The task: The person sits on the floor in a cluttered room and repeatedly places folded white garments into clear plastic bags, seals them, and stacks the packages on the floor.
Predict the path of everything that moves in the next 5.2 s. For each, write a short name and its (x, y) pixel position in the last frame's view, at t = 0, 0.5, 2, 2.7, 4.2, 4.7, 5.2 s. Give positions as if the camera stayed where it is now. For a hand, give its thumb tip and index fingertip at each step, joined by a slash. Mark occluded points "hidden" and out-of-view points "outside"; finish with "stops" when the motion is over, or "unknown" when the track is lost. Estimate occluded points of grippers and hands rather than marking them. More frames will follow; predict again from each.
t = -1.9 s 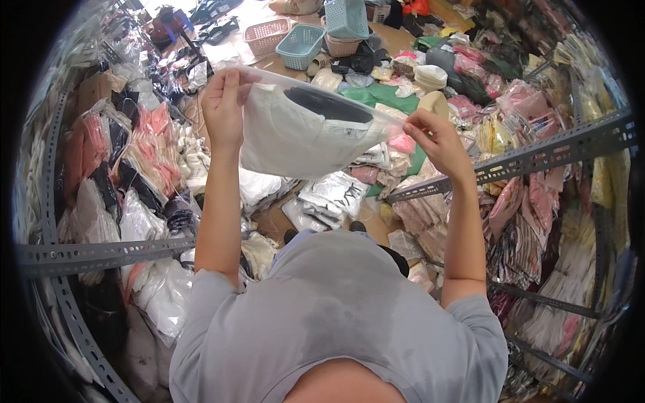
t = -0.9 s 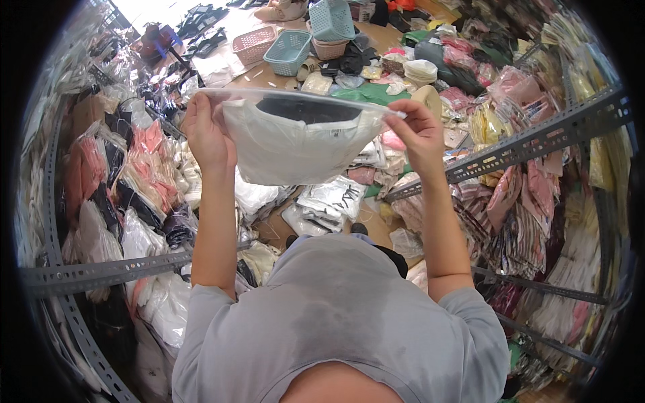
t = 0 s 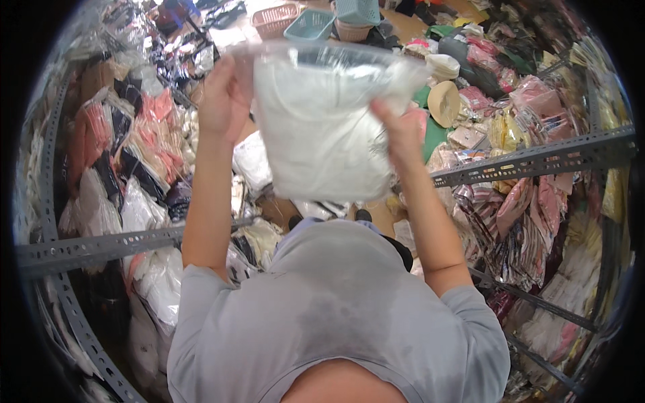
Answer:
clear zip bag with folded white bow-trimmed garment: (324, 123) (406, 106) (375, 203) (353, 205) (344, 159) (322, 140) (317, 142)
left hand: (225, 58)/(244, 45) (377, 129)/(374, 103) (362, 194)/(362, 193) (334, 194)/(335, 196) (320, 180)/(314, 165) (304, 168)/(298, 154) (301, 166)/(297, 156)
right hand: (372, 101)/(377, 88) (472, 73)/(475, 75) (391, 198)/(389, 198) (369, 201)/(368, 207) (361, 167)/(362, 160) (344, 154)/(344, 140) (359, 124)/(368, 104)

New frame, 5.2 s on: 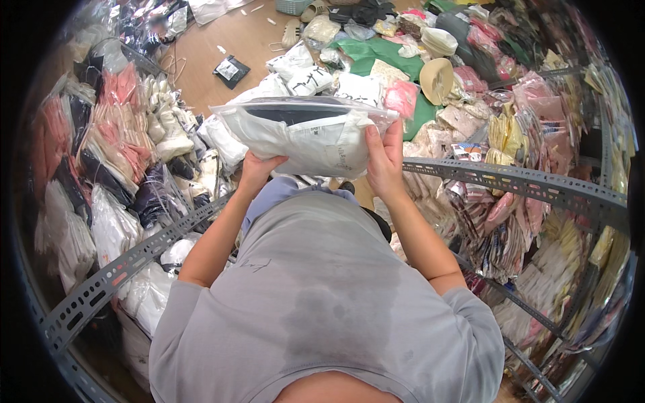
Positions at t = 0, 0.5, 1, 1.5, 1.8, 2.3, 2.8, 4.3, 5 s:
clear zip bag with folded white bow-trimmed garment: (308, 136) (314, 145) (315, 151) (291, 143) (307, 168) (310, 166) (307, 171) (328, 159) (324, 161)
left hand: (286, 158)/(281, 145) (292, 166)/(286, 148) (289, 174)/(284, 150) (271, 157)/(235, 134) (291, 160)/(292, 151) (300, 171)/(304, 164) (295, 171)/(298, 165) (322, 170)/(324, 166) (323, 175)/(324, 172)
right hand: (366, 129)/(377, 100) (390, 116)/(388, 108) (376, 134)/(373, 129) (340, 151)/(336, 145) (329, 158)/(326, 153) (342, 163)/(340, 155) (337, 170)/(336, 159) (337, 174)/(338, 167) (338, 179)/(342, 171)

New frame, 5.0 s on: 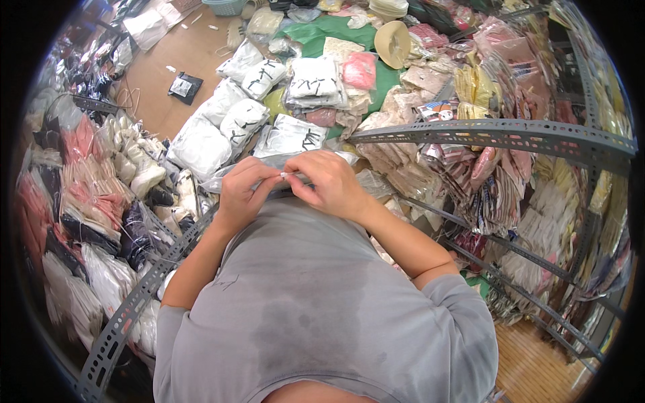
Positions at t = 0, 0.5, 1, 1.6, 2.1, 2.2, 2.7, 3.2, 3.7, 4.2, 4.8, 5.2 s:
clear zip bag with folded white bow-trimmed garment: (274, 164) (276, 167) (277, 177) (280, 177) (228, 197) (223, 197) (219, 178) (233, 170) (263, 170) (269, 169) (270, 172) (283, 170)
left hand: (277, 179)/(277, 175) (281, 186)/(279, 182) (281, 190)/(279, 185) (279, 186)/(277, 181) (287, 186)/(287, 177) (290, 188)/(289, 178) (279, 175)/(273, 169) (279, 183)/(275, 177) (264, 174)/(263, 170) (264, 175)/(261, 171) (268, 184)/(265, 180) (276, 186)/(274, 180)
right hand: (292, 179)/(293, 171) (295, 188)/(294, 182) (295, 191)/(295, 183) (306, 182)/(303, 175) (307, 181)/(302, 174) (304, 180)/(298, 174) (311, 175)/(306, 168) (291, 188)/(290, 177) (285, 179)/(286, 173) (287, 183)/(287, 175) (292, 196)/(291, 189) (300, 192)/(298, 185)

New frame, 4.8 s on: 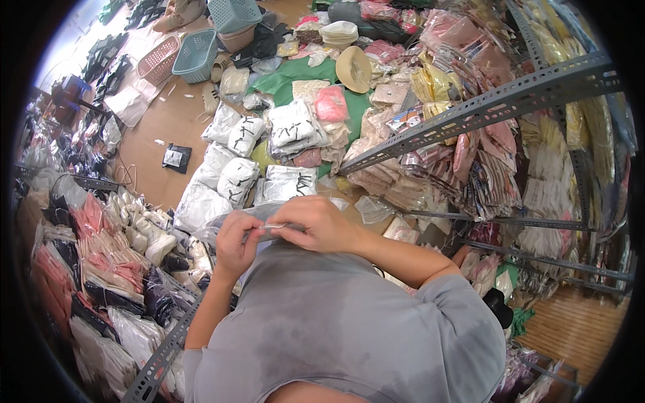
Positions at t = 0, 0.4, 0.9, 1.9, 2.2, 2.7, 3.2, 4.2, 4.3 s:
clear zip bag with folded white bow-trimmed garment: (258, 217) (269, 213) (267, 209) (220, 237) (215, 236) (215, 240) (262, 231) (269, 217) (269, 216)
left hand: (261, 228)/(257, 225) (267, 228)/(263, 223) (283, 228)/(280, 221) (274, 228)/(272, 221) (264, 229)/(259, 225) (276, 232)/(269, 225) (259, 230)/(253, 226) (264, 218)/(259, 213) (265, 218)/(259, 213)
right hand: (279, 232)/(277, 227) (289, 228)/(285, 222) (288, 229)/(287, 222) (285, 219)/(279, 216) (283, 220)/(277, 216) (283, 227)/(276, 221) (286, 224)/(278, 221) (280, 217)/(280, 211) (280, 217)/(279, 211)

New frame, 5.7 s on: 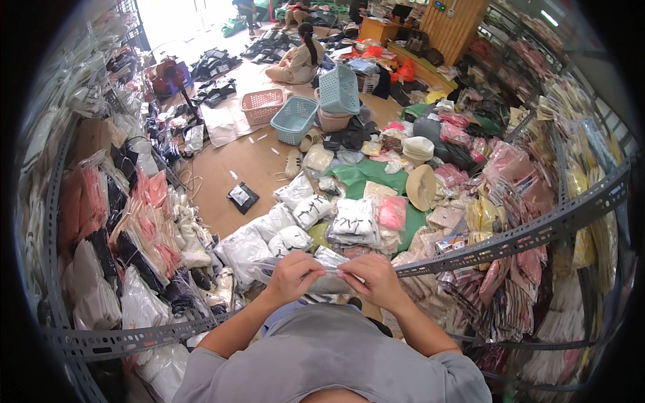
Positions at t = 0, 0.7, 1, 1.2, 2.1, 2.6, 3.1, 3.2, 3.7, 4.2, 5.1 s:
clear zip bag with folded white bow-trimmed garment: (328, 280) (328, 283) (327, 284) (330, 283) (330, 278) (324, 276) (317, 294) (321, 290) (322, 287) (327, 259) (315, 277)
left hand: (321, 273)/(319, 271) (323, 276)/(322, 273) (323, 277)/(321, 273) (322, 275)/(320, 273) (315, 268)/(315, 264) (318, 282)/(315, 279) (317, 291)/(314, 288) (318, 290)/(315, 287) (301, 286)/(296, 280) (284, 265)/(273, 239) (303, 262)/(307, 268)
right hand: (342, 276)/(344, 269) (335, 278)/(336, 271) (336, 279)/(337, 272) (342, 275)/(343, 269) (347, 275)/(347, 266) (339, 282)/(340, 276) (334, 292)/(337, 288) (335, 291)/(338, 288) (347, 282)/(348, 280) (358, 256)/(358, 252) (344, 273)/(339, 278)

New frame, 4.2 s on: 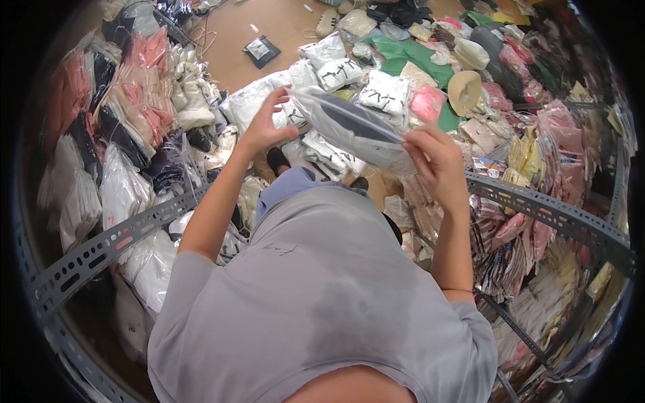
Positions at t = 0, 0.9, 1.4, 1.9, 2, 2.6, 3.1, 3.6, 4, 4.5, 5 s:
clear zip bag with folded white bow-trimmed garment: (351, 131) (329, 146) (357, 162) (430, 134) (418, 127) (418, 127) hidden hidden hidden hidden hidden
clear bag with black and white garment: hidden hidden hidden hidden hidden hidden (203, 367) (203, 367) (203, 367) (205, 371) (249, 349)
left hand: (301, 129)/(293, 94) (324, 128)/(327, 137) (361, 153)/(354, 147) (411, 135)/(405, 123) (396, 143)/(392, 140) (327, 145)/(323, 151) (290, 261)/(297, 258) (266, 353)/(266, 351) (233, 379)/(228, 368) (217, 373)/(214, 372) (294, 354)/(270, 359)
right hand: (409, 144)/(410, 139) (371, 154)/(361, 157) (385, 169)/(386, 164) (451, 151)/(461, 150) (437, 155)/(443, 154) (326, 165)/(337, 169) (307, 245)/(310, 235) (270, 316)/(271, 307) (270, 331)/(272, 323) (264, 329)/(270, 321) (234, 346)/(232, 357)

